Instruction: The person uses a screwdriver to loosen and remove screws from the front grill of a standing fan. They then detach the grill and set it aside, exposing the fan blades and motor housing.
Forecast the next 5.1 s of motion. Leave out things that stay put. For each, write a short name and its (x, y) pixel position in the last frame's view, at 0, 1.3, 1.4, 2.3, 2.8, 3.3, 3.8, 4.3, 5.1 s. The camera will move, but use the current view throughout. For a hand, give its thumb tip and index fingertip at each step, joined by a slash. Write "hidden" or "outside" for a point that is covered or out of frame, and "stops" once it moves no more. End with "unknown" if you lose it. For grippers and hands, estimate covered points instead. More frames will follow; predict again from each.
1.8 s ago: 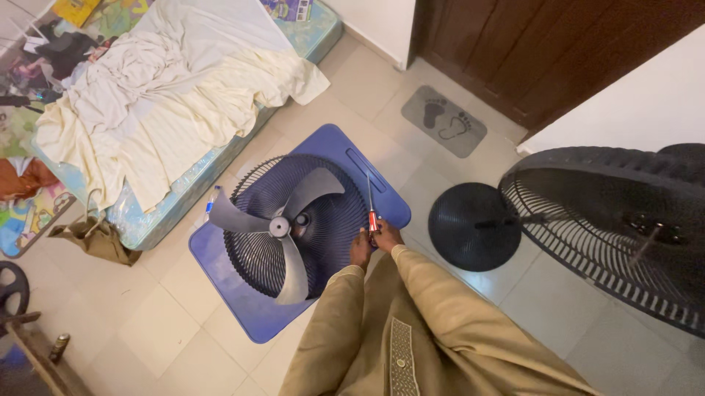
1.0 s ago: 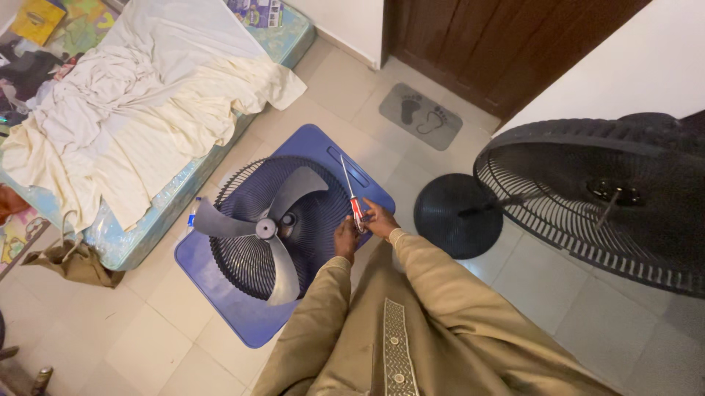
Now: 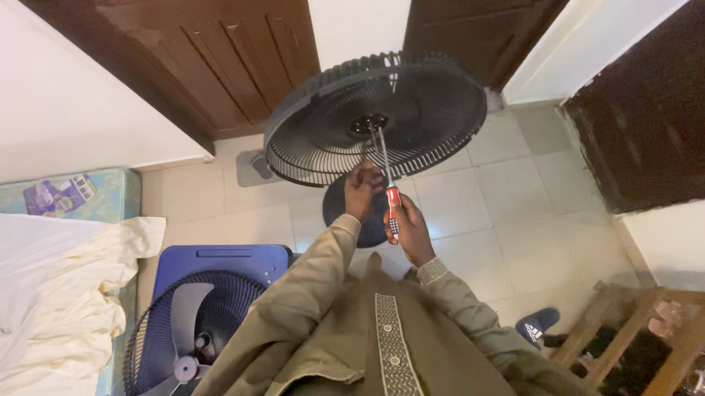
red and white handled screwdriver: (391, 187) (388, 164) (389, 164) (387, 164) (386, 163) (386, 160) (384, 159) (391, 152) (384, 158)
left hand: (370, 169)/(374, 165) (376, 137)/(386, 148) (376, 136)/(387, 148) (377, 137)/(386, 151) (377, 135)/(387, 150) (374, 135)/(381, 150) (378, 141)/(383, 148) (375, 134)/(383, 148) (382, 143)/(387, 153)
right hand: (394, 202)/(385, 196) (393, 176)/(384, 176) (393, 176)/(384, 176) (392, 177)/(382, 176) (391, 177)/(380, 175) (396, 169)/(380, 170) (394, 165)/(377, 165) (392, 169)/(396, 159) (406, 174)/(378, 184)

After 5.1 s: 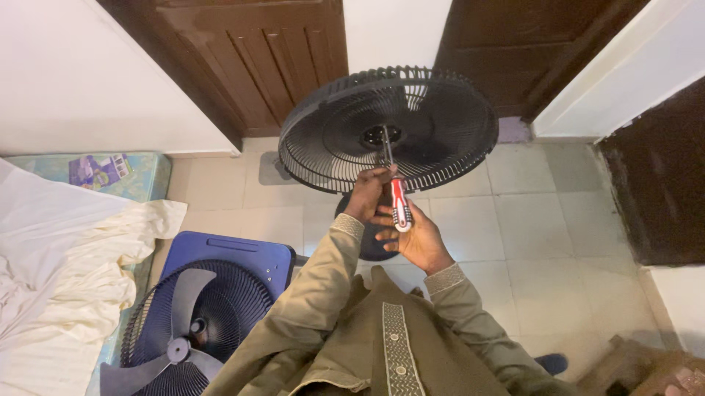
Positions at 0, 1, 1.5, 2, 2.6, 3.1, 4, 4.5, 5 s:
left hand: (394, 166)/(398, 177) (385, 177)/(398, 181) (388, 173)/(398, 179) (386, 177)/(384, 189) (392, 173)/(392, 183) (381, 171)/(392, 176) (392, 167)/(393, 178) (386, 163)/(396, 171) (384, 162)/(394, 169)
right hand: (413, 201)/(385, 207) (404, 201)/(385, 199) (404, 197)/(392, 202) (377, 209)/(389, 208) (384, 208)/(392, 205) (397, 201)/(377, 204) (389, 201)/(394, 201) (402, 197)/(389, 197) (405, 197)/(383, 199)

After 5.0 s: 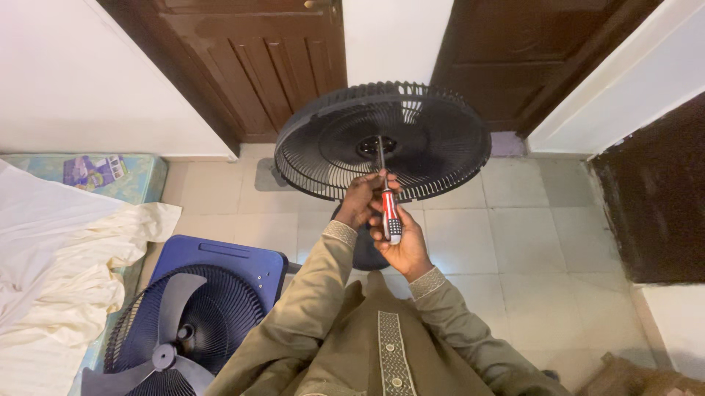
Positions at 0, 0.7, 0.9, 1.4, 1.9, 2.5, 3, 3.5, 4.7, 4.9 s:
red and white handled screwdriver: (387, 190) (387, 190) (387, 192) (389, 196) (387, 199) (392, 206) (393, 211) (397, 227) (279, 273) (286, 279)
left hand: (381, 171)/(391, 178) (384, 172)/(391, 177) (390, 172)/(389, 179) (392, 176)/(391, 180) (384, 186)/(387, 181) (367, 155)/(368, 161) (364, 157)/(369, 151) (367, 179)/(379, 178) (244, 286)/(243, 286) (238, 277)/(242, 277)
right hand: (401, 206)/(379, 208) (394, 205)/(384, 203) (388, 205)/(383, 204) (388, 210)/(394, 207) (384, 215)/(389, 208) (387, 223)/(394, 215) (389, 228)/(396, 219) (397, 244)/(396, 238) (288, 284)/(289, 275) (294, 291)/(296, 282)

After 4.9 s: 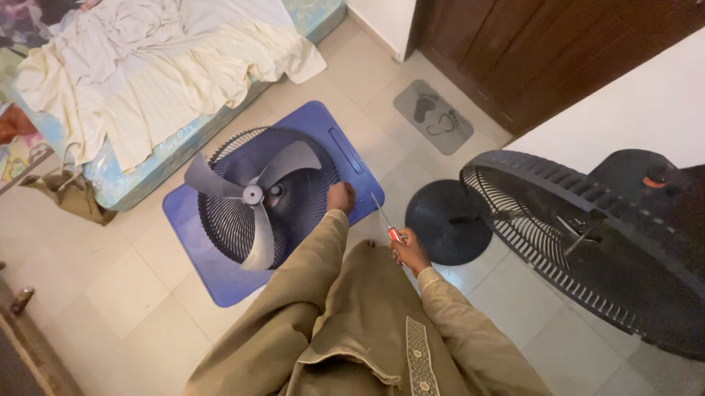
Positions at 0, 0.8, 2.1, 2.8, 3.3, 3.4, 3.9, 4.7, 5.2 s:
red and white handled screwdriver: (390, 227) (408, 236) (680, 371) (691, 319) outside outside outside outside outside
black rear fan grill with center hole: (582, 235) (582, 235) (582, 235) (608, 204) (621, 204) (616, 206) (624, 218) (699, 251) outside
left hand: (352, 188)/(353, 189) (357, 181)/(354, 182) (525, 214)/(516, 186) (496, 126)/(503, 122) (500, 123)/(484, 117) (497, 122)/(481, 117) (503, 129)/(487, 125) (577, 116)/(582, 119) (567, 126)/(576, 101)
right hand: (391, 243)/(394, 235) (404, 248)/(411, 246) (647, 339)/(666, 336) (663, 295)/(695, 300) (688, 309)/outside (682, 309)/outside (698, 331)/outside outside outside

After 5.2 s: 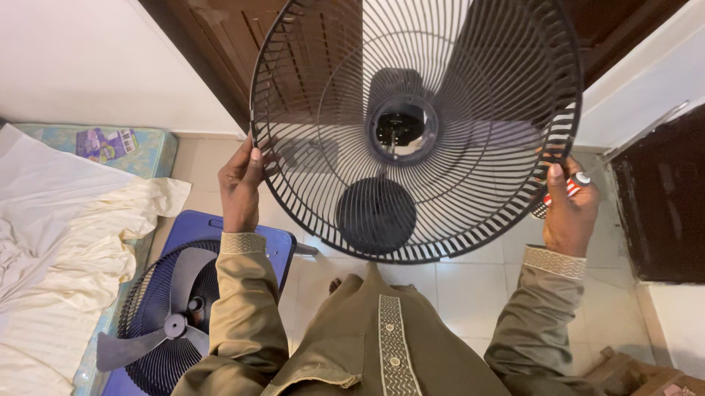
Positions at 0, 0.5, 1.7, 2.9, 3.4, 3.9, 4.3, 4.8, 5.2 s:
red and white handled screwdriver: (582, 178) (622, 193) (697, 106) (529, 120) (507, 129) (435, 105) (290, 126) (194, 220) (182, 247)
black rear fan grill with center hole: (402, 129) (446, 128) (528, 189) (393, 160) (372, 154) (281, 137) (169, 211) (143, 318) (143, 339)
left hand: (257, 150)/(257, 130) (300, 182)/(291, 152) (403, 294)/(420, 284) (234, 194)/(224, 182) (229, 186)/(219, 170) (144, 233)/(145, 228) (75, 339)/(70, 337) outside outside
right hand: (554, 167)/(553, 151) (585, 176)/(591, 195) (548, 140)/(561, 138) (463, 120)/(473, 118) (440, 123)/(450, 122) (406, 103)/(418, 102) (272, 135)/(284, 139) (189, 230)/(200, 220) (182, 254)/(187, 247)

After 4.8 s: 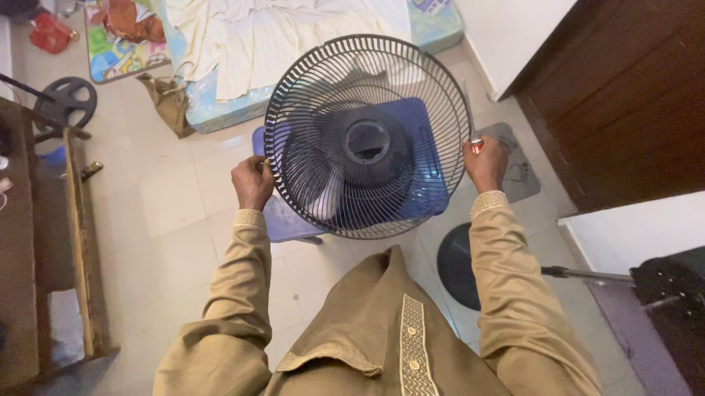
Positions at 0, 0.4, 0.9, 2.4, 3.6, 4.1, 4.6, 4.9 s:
red and white handled screwdriver: (476, 141) (428, 133) (417, 141) (455, 140) (347, 156) (345, 154) (349, 143) (349, 143)
black rear fan grill with center hole: (367, 141) (337, 142) (333, 151) (343, 142) stops
left hand: (267, 161)/(264, 159) (251, 163)/(250, 162) (258, 178)/(255, 176) (302, 137)/(273, 127) (298, 237)/(289, 231) (304, 237)/(300, 233) (388, 180)/(394, 182) (557, 230)/(568, 227)
right hand: (464, 140)/(476, 145) (422, 137)/(429, 138) (412, 149)/(416, 145) (446, 146)/(458, 138) (345, 157)/(349, 149) (342, 155)/(351, 143) (423, 172)/(429, 165) (567, 240)/(572, 232)

